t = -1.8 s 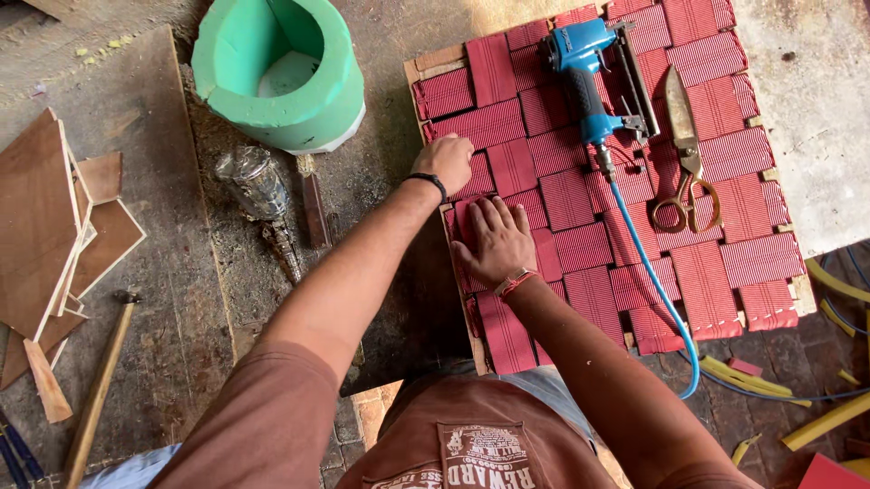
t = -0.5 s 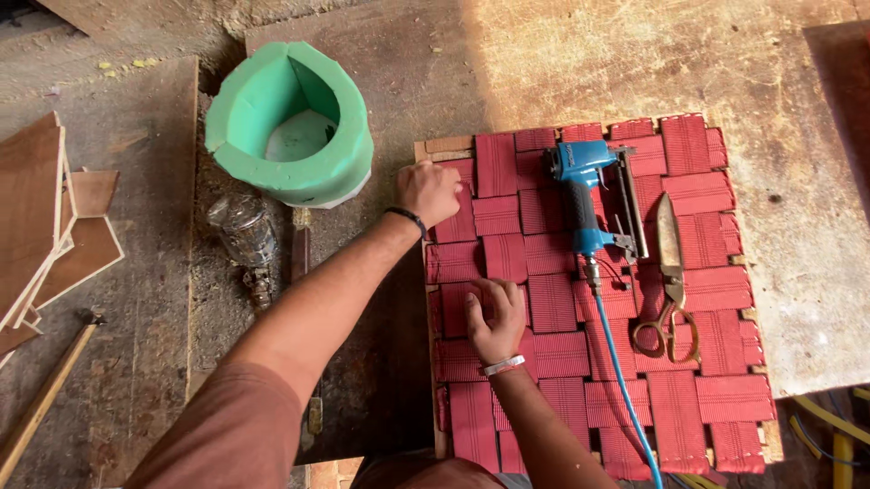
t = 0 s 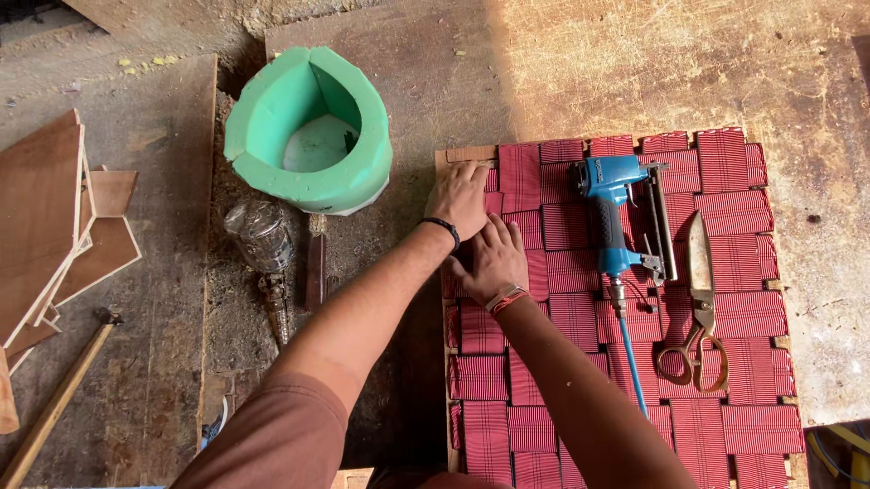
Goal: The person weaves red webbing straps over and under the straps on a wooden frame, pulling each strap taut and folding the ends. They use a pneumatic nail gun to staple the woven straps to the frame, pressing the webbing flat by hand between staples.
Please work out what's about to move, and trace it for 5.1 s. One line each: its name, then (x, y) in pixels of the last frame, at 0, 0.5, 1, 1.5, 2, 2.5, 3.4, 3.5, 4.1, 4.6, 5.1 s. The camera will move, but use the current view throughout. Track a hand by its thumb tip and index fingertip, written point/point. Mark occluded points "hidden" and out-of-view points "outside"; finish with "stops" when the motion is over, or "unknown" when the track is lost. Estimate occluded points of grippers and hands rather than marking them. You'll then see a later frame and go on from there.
blue pneumatic staple gun: (618, 215) (618, 215) (618, 215) (618, 215) (618, 215) (618, 215) (618, 215) (624, 202) (533, 156) (519, 154) (493, 155)
left hand: (477, 197)/(482, 162) (466, 199)/(473, 182) (460, 231)/(466, 211) (464, 236)/(462, 202) (476, 161)/(465, 163) (475, 169)/(474, 155) (472, 155)/(470, 150) (474, 153)/(471, 150) (478, 149)/(475, 146) (479, 153)/(478, 146) (460, 160)/(459, 139)
right hand: (453, 263)/(477, 222) (448, 245)/(480, 209) (474, 244)/(496, 215) (485, 237)/(489, 227) (498, 167)/(495, 154) (491, 167)/(494, 154) (564, 205)/(576, 194) (591, 240)/(632, 213) (521, 181)/(529, 180) (510, 179)/(517, 187) (486, 182)/(495, 191)

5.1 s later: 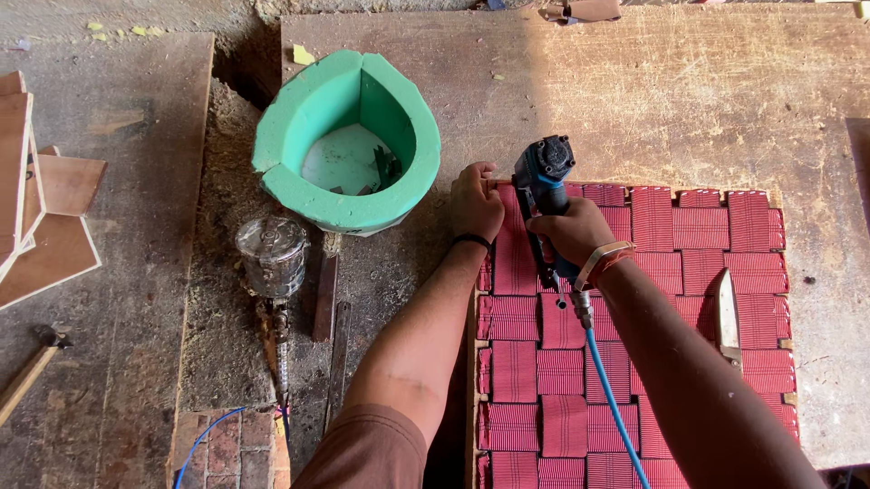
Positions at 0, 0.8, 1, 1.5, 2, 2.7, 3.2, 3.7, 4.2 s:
blue pneumatic staple gun: (548, 198) (624, 242) (662, 297) (659, 329) stops
red webbing strap: (514, 372) (504, 474) stops
red webbing strap: (564, 425) (564, 425) (564, 425) (564, 425) (564, 425) outside outside outside outside
left hand: (489, 191)/(491, 169) (482, 189)/(475, 168) (512, 181)/(495, 156) (552, 391)/(550, 330) (531, 416)/(545, 365) outside/(499, 481) (559, 439)/(579, 461) (578, 442)/(588, 456) (566, 432)/(579, 445)
right hand: (529, 222)/(538, 232) (602, 271)/(632, 242) (633, 323)/(662, 283) outside outside outside/(525, 485) outside outside (579, 472)/(595, 426)

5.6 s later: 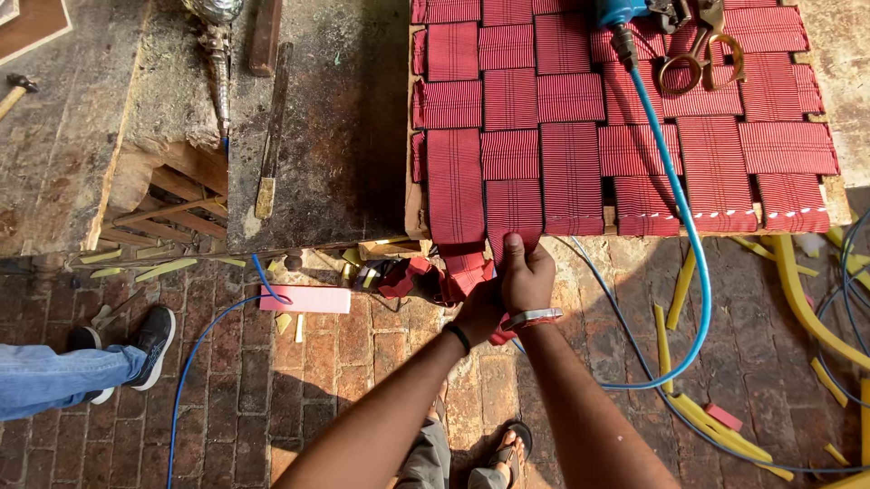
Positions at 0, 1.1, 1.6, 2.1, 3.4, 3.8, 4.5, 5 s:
blue pneumatic staple gun: (628, 11) (628, 11) (628, 11) (628, 11) outside (609, 291) (591, 298) (560, 303)
red webbing strap: (514, 217) (511, 216) (509, 204) (511, 228) (523, 255) (524, 248) (535, 254) (542, 260)
left hand: (513, 291)/(514, 287) (522, 204)/(538, 239) (523, 200)/(521, 238) (518, 255)/(517, 297) (542, 279)/(536, 289) (545, 266)/(545, 263) (551, 273)/(554, 283) (547, 291)/(542, 309)
right hand: (513, 236)/(503, 256) (515, 266)/(501, 285) (531, 223)/(521, 131) (529, 237)/(511, 141) (594, 42)/outside (586, 328)/(596, 337) (569, 331)/(571, 322) (533, 337)/(547, 350)

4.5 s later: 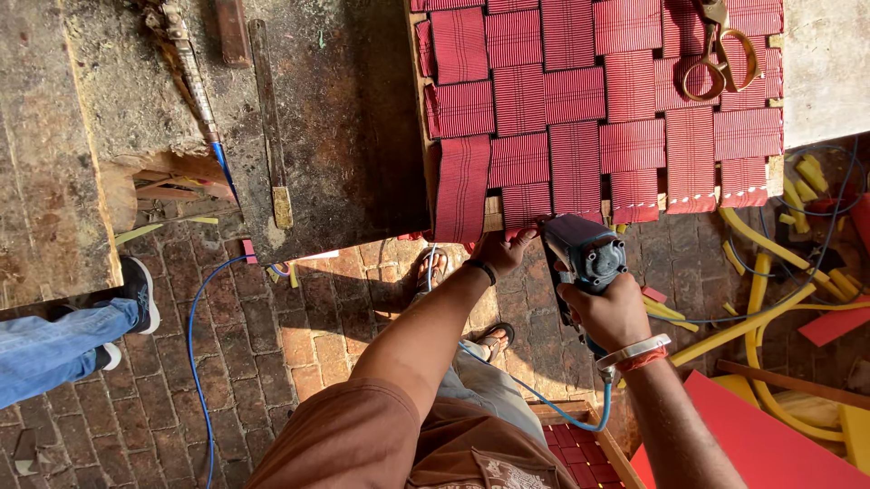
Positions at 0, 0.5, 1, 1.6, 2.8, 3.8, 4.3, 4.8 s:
blue pneumatic staple gun: (585, 265) (560, 271) (599, 179) (626, 110) stops
red webbing strap: (462, 190) (462, 190) (462, 190) (464, 201) (473, 193) (458, 171) (472, 181) (471, 186)
left hand: (540, 226)/(539, 229) (535, 237)/(529, 251) (547, 234)/(551, 252) (455, 246)/(428, 225) (484, 128)/(500, 148) (473, 209)/(474, 225) (471, 220)/(489, 229) (437, 249)/(452, 241)
right hand: (565, 289)/(565, 278) (538, 296)/(548, 303) (585, 212)/(608, 192) (488, 251)/(489, 246) (507, 232)/(517, 155) (505, 209)/(508, 120) (483, 223)/(479, 230) (475, 210)/(469, 230)

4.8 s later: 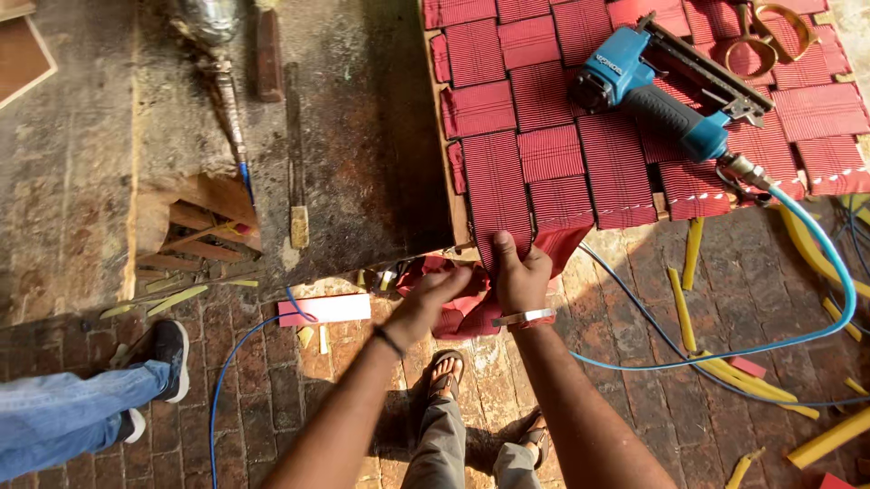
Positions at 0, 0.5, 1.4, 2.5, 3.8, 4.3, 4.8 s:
blue pneumatic staple gun: (663, 92) (663, 92) (663, 92) (663, 92) (583, 289) (548, 288) (548, 290)
red webbing strap: (498, 204) (499, 209) (488, 193) (493, 212) (522, 219) stops
left hand: (462, 270)/(482, 273) (499, 219)/(502, 222) (508, 227)/(514, 258) (515, 243)/(491, 247) (540, 267)/(532, 282) (535, 270)/(530, 278) (535, 274)/(532, 281)
right hand: (506, 235)/(501, 260) (511, 258)/(501, 286) (527, 233)/(508, 151) (572, 223)/(546, 144) (578, 317)/(598, 332) (541, 315)/(560, 320) (543, 322)/(569, 335)

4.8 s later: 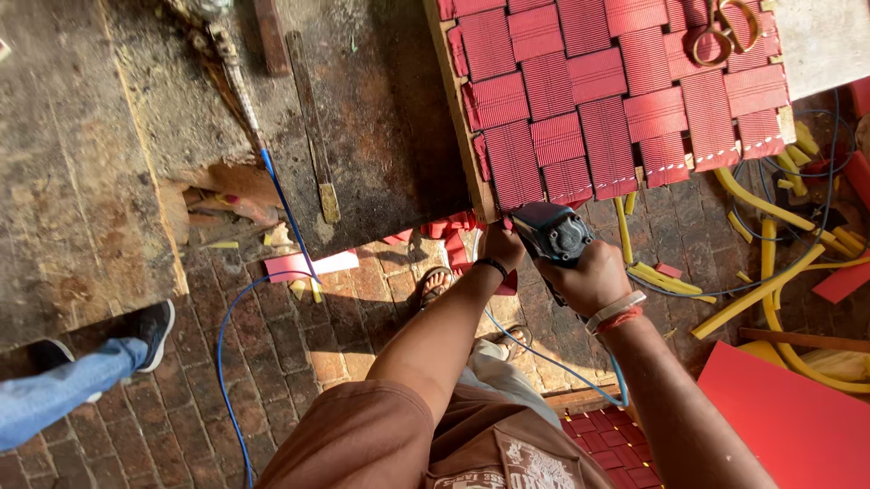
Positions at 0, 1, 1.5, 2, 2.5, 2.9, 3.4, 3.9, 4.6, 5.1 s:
blue pneumatic staple gun: (553, 242) outside outside outside stops
large brass-handled scissors: (718, 19) (718, 19) (718, 19) outside (715, 156) (695, 149) (626, 170) (614, 174) (623, 163) (567, 184)
red webbing strap: (514, 168) (476, 158) (476, 158) (476, 158) (476, 158) (476, 158) (476, 158) (476, 158) (470, 154) (468, 160)
red webbing strap: (567, 183) (567, 183) (567, 183) (515, 171) (536, 169) (526, 173) (519, 167) (520, 165) (526, 157) (526, 157)
left hand: (524, 219)/(521, 225) (569, 147)/(514, 96) (550, 161)/(494, 108) (508, 218)/(497, 220) (545, 195)/(513, 186) (519, 189)/(496, 191) (509, 196)/(501, 199) (514, 198)/(503, 202) (479, 201)/(465, 206) (474, 224)/(469, 230)
right hand: (544, 263)/(562, 270) (748, 12)/outside outside (664, 50)/(672, 18) (712, 190)/(708, 190) (692, 164)/(681, 152) (621, 174)/(630, 162) (605, 184)/(607, 174) (642, 161)/(645, 161) (584, 179)/(588, 166)

